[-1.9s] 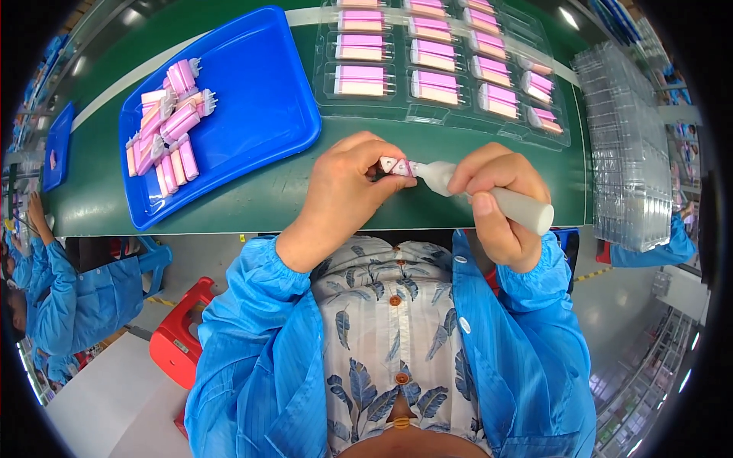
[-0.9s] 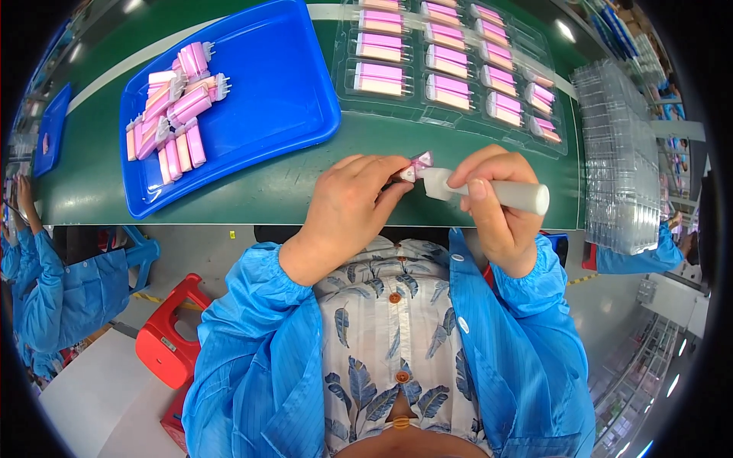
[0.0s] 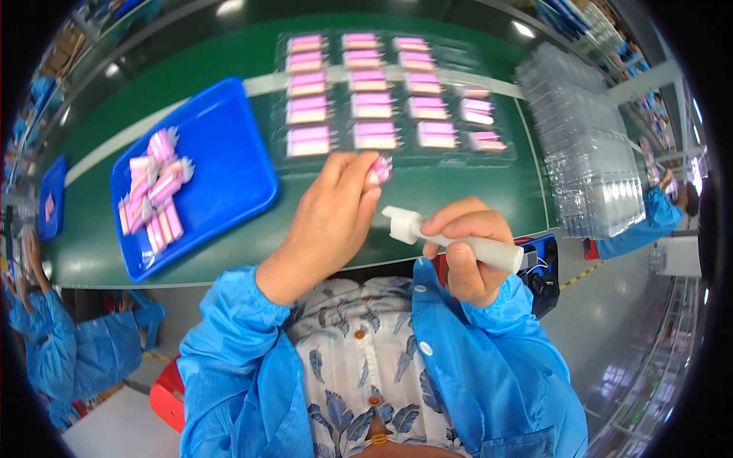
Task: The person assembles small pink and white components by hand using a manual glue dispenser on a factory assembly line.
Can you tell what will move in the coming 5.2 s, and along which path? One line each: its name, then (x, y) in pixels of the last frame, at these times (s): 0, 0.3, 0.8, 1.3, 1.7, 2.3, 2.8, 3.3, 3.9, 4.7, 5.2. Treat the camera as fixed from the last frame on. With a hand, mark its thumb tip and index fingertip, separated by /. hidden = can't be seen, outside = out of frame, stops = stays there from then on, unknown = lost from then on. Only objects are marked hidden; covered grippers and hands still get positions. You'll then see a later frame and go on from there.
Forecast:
white glue dispenser: (454, 242) (504, 245) (492, 240) (440, 256) (415, 236) (381, 211) (381, 222) (378, 241) (417, 227) (468, 190) (544, 139)
clear tray of pink components: (392, 96) (392, 96) (392, 96) (392, 96) (392, 96) (392, 96) (392, 96) (392, 96) (392, 96) (399, 99) (382, 29)
bunch of pink and white components: (378, 172) (478, 68) (467, 73) stops
bunch of pink and white components: hidden hidden (166, 141) (174, 134) (326, 214) (317, 213) (315, 213) (302, 220) (317, 200) outside outside
left hand: (370, 195)/(376, 157) (469, 75)/(465, 71) (279, 105)/(283, 94) (192, 127)/(178, 112) (347, 218)/(335, 203) (342, 218)/(334, 200) (341, 225)/(330, 206) (344, 234)/(329, 219) (338, 224)/(330, 203) (434, 70)/(440, 64) (360, 181)/(363, 173)
right hand: (440, 245)/(446, 231) (494, 248)/(500, 238) (506, 242)/(496, 230) (446, 262)/(442, 245) (405, 228)/(406, 225) (363, 212)/(367, 208) (365, 218)/(367, 215) (366, 237)/(369, 230) (407, 223)/(408, 215) (467, 192)/(462, 169) (404, 49)/(402, 47)

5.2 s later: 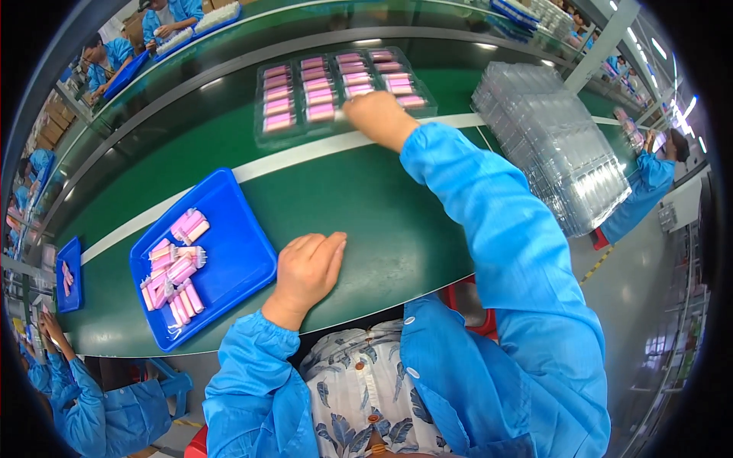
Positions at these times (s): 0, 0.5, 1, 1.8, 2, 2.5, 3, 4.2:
white glue dispenser: (498, 159) (536, 109) (552, 131) (592, 104) (639, 99) (443, 240) (471, 244) (362, 293)
clear tray of pink components: (341, 92) (411, 66) stops
clear plastic compartment tray: hidden hidden (558, 135) (571, 127) (636, 135) (400, 188) (368, 190) (368, 190)
left hand: (341, 245)/(341, 238) (361, 257)/(360, 251) (533, 138)/(531, 140) (535, 138)/(536, 141) (540, 143)/(539, 147) (337, 268)/(346, 240) (324, 261)/(330, 229) (355, 286)/(362, 265)
right hand: (358, 114)/(356, 112) (536, 118)/(543, 110) (542, 139)/(550, 145) (583, 113)/(589, 108) (625, 107)/(629, 100) (452, 235)/(453, 230) (452, 234)/(458, 216) (373, 286)/(363, 273)

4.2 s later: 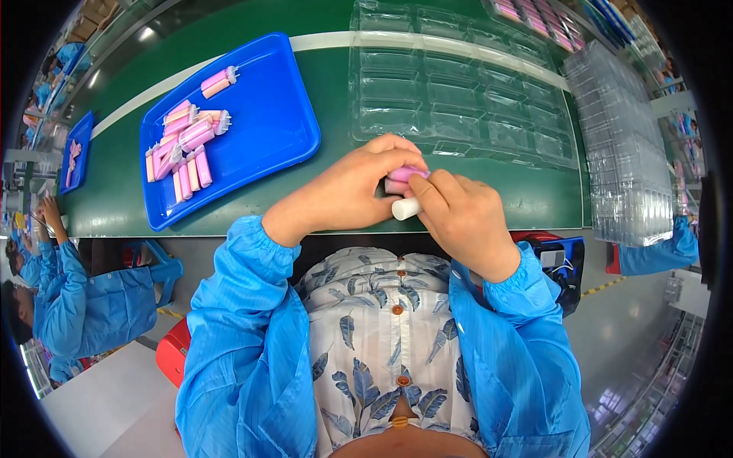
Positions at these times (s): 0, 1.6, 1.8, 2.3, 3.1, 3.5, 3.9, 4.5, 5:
white glue dispenser: (412, 206) (522, 211) (498, 204) (489, 191) (495, 230) (474, 225) (524, 231) (527, 242) (482, 233)
bunch of pink and white components: (405, 180) (416, 192) (422, 186) (425, 186) (432, 188) (434, 188) (422, 150) (389, 118) (389, 118)
left hand: (406, 196)/(423, 174) (423, 202)/(428, 180) (421, 199)/(427, 177) (419, 199)/(421, 172) (420, 208)/(421, 188) (418, 209)/(422, 191) (411, 178)/(417, 145) (254, 105)/(254, 100) (228, 109)/(242, 96)
right hand: (426, 202)/(422, 183) (502, 203)/(505, 198) (475, 201)/(482, 194) (467, 188)/(476, 181) (469, 225)/(483, 215) (444, 219)/(460, 211) (527, 229)/(525, 216) (516, 237)/(521, 231) (451, 226)/(463, 224)

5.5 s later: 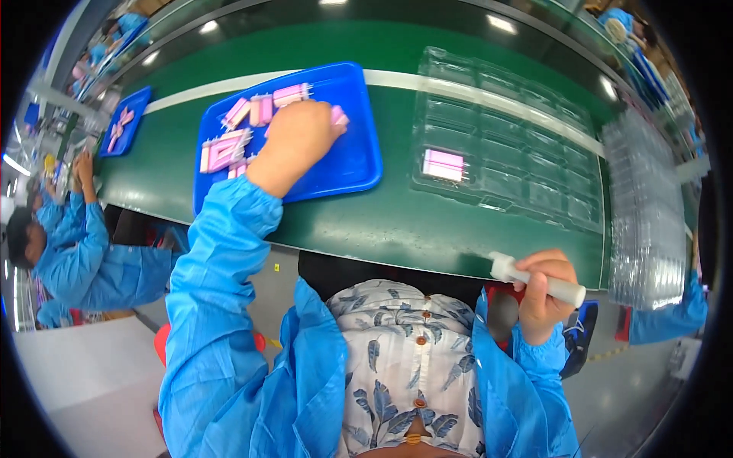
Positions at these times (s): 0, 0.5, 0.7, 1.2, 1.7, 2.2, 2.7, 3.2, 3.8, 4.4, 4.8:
white glue dispenser: (536, 279) (544, 276) (548, 275) (534, 276) (524, 262) (511, 275) (502, 286) (504, 284) (559, 292) (561, 307) (514, 284)
bunch of pink and white components: (337, 118) (322, 114) (445, 196) (464, 241) (464, 243) (467, 242) (466, 238) (466, 238) (502, 195) (511, 186) (511, 186)
left hand: (348, 130)/(318, 123) (321, 121)/(322, 115) (436, 215)/(448, 187) (451, 251)/(467, 233) (453, 255)/(464, 233) (455, 256)/(465, 236) (449, 259)/(460, 240) (451, 260)/(456, 242) (491, 221)/(497, 207) (351, 103)/(340, 105) (264, 129)/(258, 108)
right hand: (530, 273)/(531, 271) (543, 270)/(540, 269) (546, 263)/(544, 258) (518, 268)/(527, 262) (502, 251)/(511, 250) (482, 265)/(498, 258) (467, 297)/(497, 271) (477, 280)/(499, 268) (558, 296)/(561, 278) (561, 311)/(561, 294) (491, 279)/(504, 274)

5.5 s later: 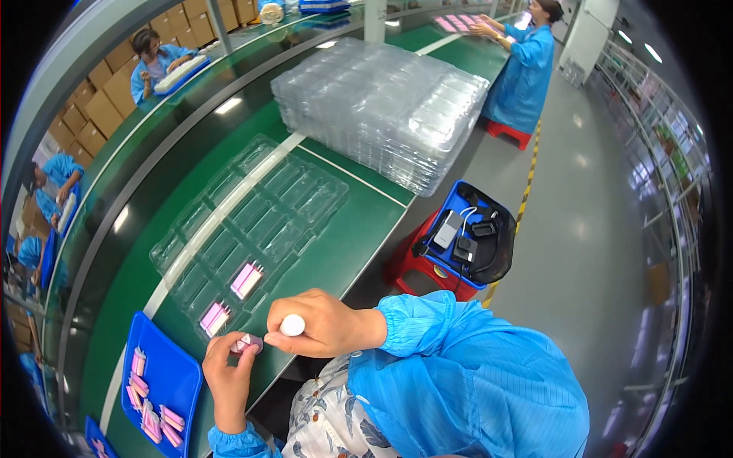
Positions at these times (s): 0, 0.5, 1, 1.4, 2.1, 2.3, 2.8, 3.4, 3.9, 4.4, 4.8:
white glue dispenser: (289, 326) (427, 366) (373, 368) (291, 309) (247, 315) (248, 321) (275, 309) (276, 328) (263, 331) (275, 343) (270, 344)
bunch of pink and white components: (246, 343) (246, 344) (246, 339) (269, 328) (263, 333) (260, 333) (263, 329) (256, 341) stops
left hand: (256, 351)/(241, 339) (255, 349)/(243, 339) (257, 343)/(243, 334) (282, 336)/(268, 320) (280, 340)/(267, 328) (276, 339)/(264, 330) (280, 337)/(267, 327) (268, 349)/(255, 338) (273, 351)/(258, 338) stops
right hand: (271, 338)/(280, 331) (437, 403)/(447, 394) (385, 412)/(365, 388) (286, 308)/(287, 299) (239, 316)/(243, 304) (240, 322)/(246, 308) (270, 316)/(273, 294) (266, 330)/(270, 326) (255, 336)/(259, 331) (265, 345)/(269, 341) (258, 350)/(264, 345)

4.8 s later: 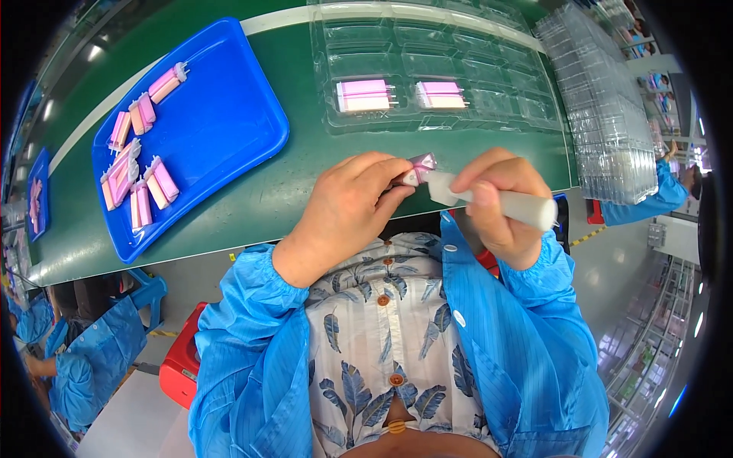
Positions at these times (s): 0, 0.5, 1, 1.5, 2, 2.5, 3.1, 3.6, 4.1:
white glue dispenser: (490, 199) (479, 220) (539, 208) (536, 207) (521, 210) (525, 198) (516, 183) (520, 198) (506, 195)
bunch of pink and white components: (418, 169) (416, 167) (399, 108) (361, 58) stops
bunch of pink and white components: (167, 81) (167, 81) (167, 81) (167, 81) (210, 58) (302, 89) (429, 157) (432, 164) (432, 165)
left hand: (405, 192)/(407, 168) (410, 197)/(404, 175) (392, 132)/(387, 112) (243, 47)/(246, 42) (218, 72)/(217, 45) (407, 173)/(439, 148) (422, 171)/(434, 139) (421, 184)/(421, 161) (420, 187)/(422, 163)
right hand: (459, 189)/(472, 190) (451, 207)/(467, 208) (553, 206)/(538, 197) (551, 206)/(535, 195) (531, 204)/(519, 197) (523, 187)/(520, 185) (505, 172)/(509, 174) (508, 181)/(515, 185) (485, 178)/(494, 183)

